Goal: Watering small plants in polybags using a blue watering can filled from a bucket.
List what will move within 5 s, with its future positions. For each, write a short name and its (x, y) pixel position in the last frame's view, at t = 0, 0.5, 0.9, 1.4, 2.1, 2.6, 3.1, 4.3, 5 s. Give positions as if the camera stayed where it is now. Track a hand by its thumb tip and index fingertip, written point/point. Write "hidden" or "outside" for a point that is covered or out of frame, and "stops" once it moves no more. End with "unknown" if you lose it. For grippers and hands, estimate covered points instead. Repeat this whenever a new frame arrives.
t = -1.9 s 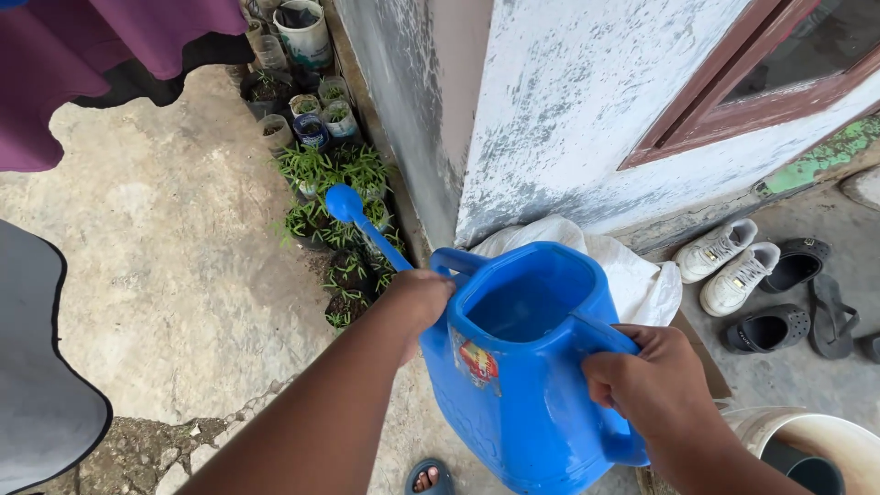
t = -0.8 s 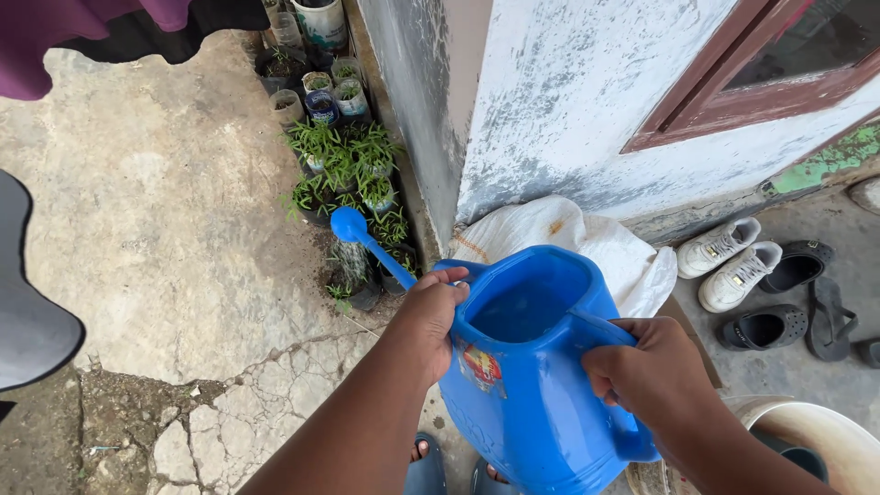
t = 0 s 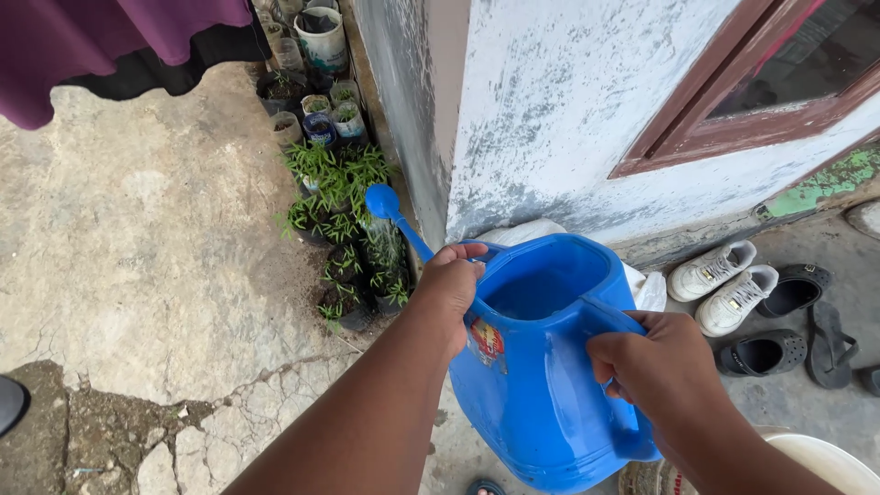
blue watering can: (536, 344) (457, 295) (421, 261) (423, 226) (429, 244) (425, 251) (389, 221) (334, 156) (368, 169)
left hand: (481, 267)/(486, 250) (429, 220)/(433, 205) (402, 188)/(405, 175) (390, 166)/(388, 156) (384, 195)/(380, 186) (374, 203)/(372, 194) (360, 170)/(358, 164) (327, 112)/(327, 106) (352, 120)/(358, 118)
right hand: (596, 349)/(600, 363) (502, 308)/(502, 318) (461, 269)/(459, 275) (460, 220)/(459, 230) (462, 235)/(463, 244) (458, 245)/(460, 251) (413, 211)/(414, 225) (343, 144)/(343, 154) (384, 157)/(379, 166)

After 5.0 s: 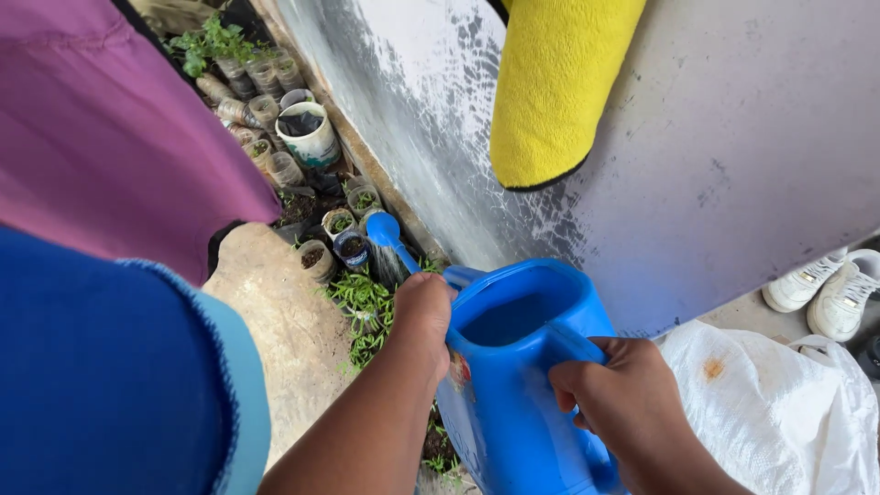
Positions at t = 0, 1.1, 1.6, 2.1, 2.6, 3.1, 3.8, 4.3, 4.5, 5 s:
blue watering can: (517, 368) (401, 285) (378, 263) (357, 269) (355, 265) (338, 263) (280, 203) (266, 192) (267, 194) (345, 259)
purple dress: (103, 151) (154, 147) (111, 128) (70, 109) (31, 91) (111, 201) (76, 215) outside outside (131, 283)
left hand: (450, 287)/(451, 279) (226, 56)/(235, 62) unknown
right hand: (561, 374)/(565, 395) (436, 298)/(433, 314) (418, 275)/(416, 289) (397, 279)/(393, 288) (392, 271)/(390, 280) (377, 271)/(377, 281) (313, 198)/(312, 203) (308, 194)/(304, 195) (312, 205)/(311, 205) (366, 277)/(363, 283)

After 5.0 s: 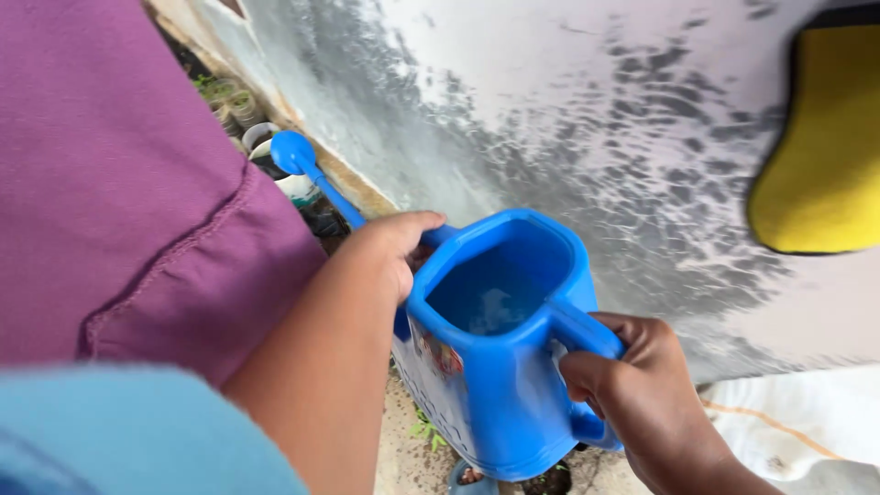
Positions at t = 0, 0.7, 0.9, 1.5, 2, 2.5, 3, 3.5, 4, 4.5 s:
blue watering can: (488, 337) (689, 458) outside outside outside outside outside outside outside hidden
left hand: (441, 216)/(446, 235) (620, 338)/(616, 350) (685, 393)/(682, 408) outside outside outside outside outside outside unknown
right hand: (569, 367)/(573, 376) outside outside outside outside outside outside outside outside unknown

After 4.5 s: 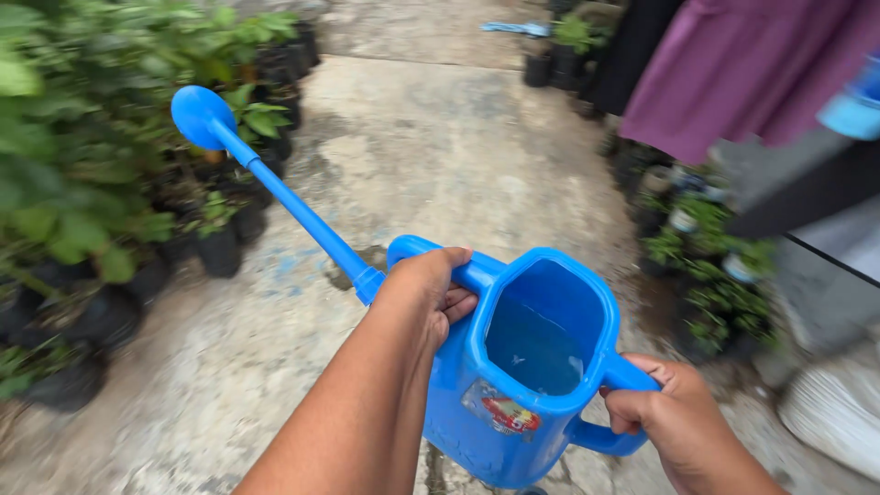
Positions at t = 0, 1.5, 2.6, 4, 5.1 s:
blue watering can: (509, 360) (335, 144) (323, 66) (308, 42) outside
left hand: (468, 250)/(465, 265) (288, 113)/(295, 122) (274, 71)/(281, 78) (277, 45)/(286, 53) outside
right hand: (616, 413)/(613, 400) (380, 122)/(379, 122) (332, 31)/(333, 33) (314, 12)/(315, 11) outside

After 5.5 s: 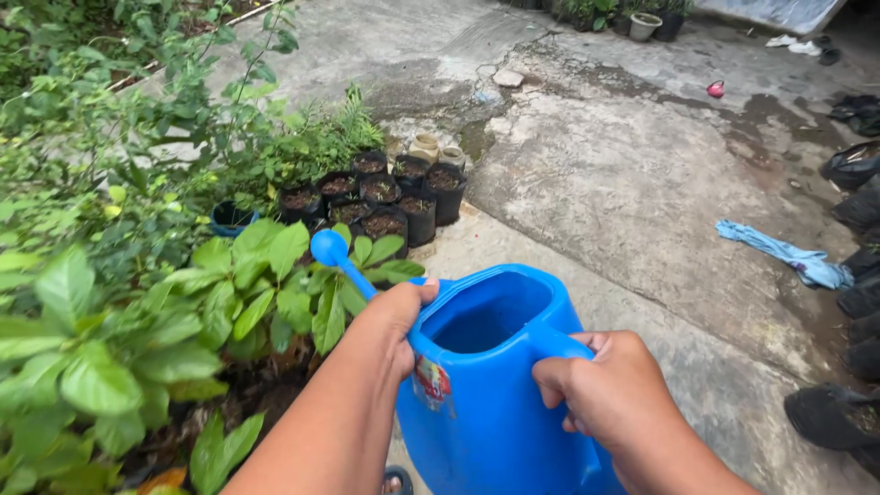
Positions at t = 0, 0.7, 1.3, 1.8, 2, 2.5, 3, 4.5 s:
blue watering can: (492, 378) (420, 243) (403, 213) (465, 172) (490, 172) (511, 196) (471, 180) (382, 115)
left hand: (434, 283)/(442, 288) (381, 188)/(388, 202) (354, 175)/(362, 188) (411, 141)/(417, 155) (436, 147)/(442, 158) (452, 184)/(457, 190) (413, 159)/(419, 166) (342, 99)/(350, 108)
right hand: (542, 377)/(553, 388) (446, 222)/(449, 224) (429, 191)/(432, 191) (491, 148)/(497, 149) (516, 148)/(520, 148) (534, 172)/(542, 174) (493, 151)/(499, 153) (393, 84)/(398, 84)

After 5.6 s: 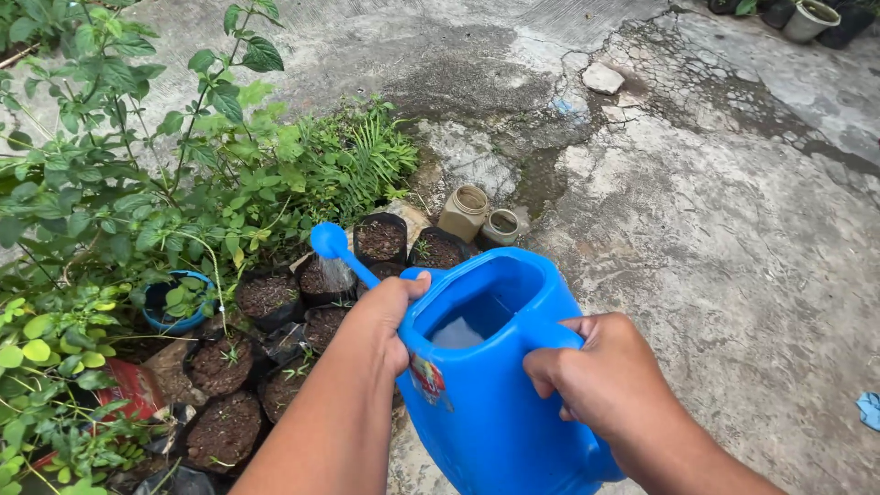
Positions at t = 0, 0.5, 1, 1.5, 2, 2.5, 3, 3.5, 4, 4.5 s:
blue watering can: (492, 368) (544, 402) (611, 415) (613, 381) (570, 322) (530, 281) (559, 298) (624, 342) (689, 419) (710, 455)
left hand: (426, 275)/(436, 286) (454, 322)/(461, 326) (507, 344)/(513, 345) (518, 297)/(524, 304) (498, 240)/(506, 247) (476, 209)/(483, 221) (508, 221)/(512, 232) (566, 253)/(569, 264) (613, 313)/(612, 323) (621, 344)/(623, 349)
right hand: (534, 368)/(545, 376) (591, 403)/(608, 414) (670, 419)/(696, 431) (672, 382)/(693, 395) (623, 311)/(628, 317) (571, 267)/(577, 271) (606, 287)/(613, 293) (683, 343)/(696, 353) (765, 437)/(781, 449) (789, 480)/outside

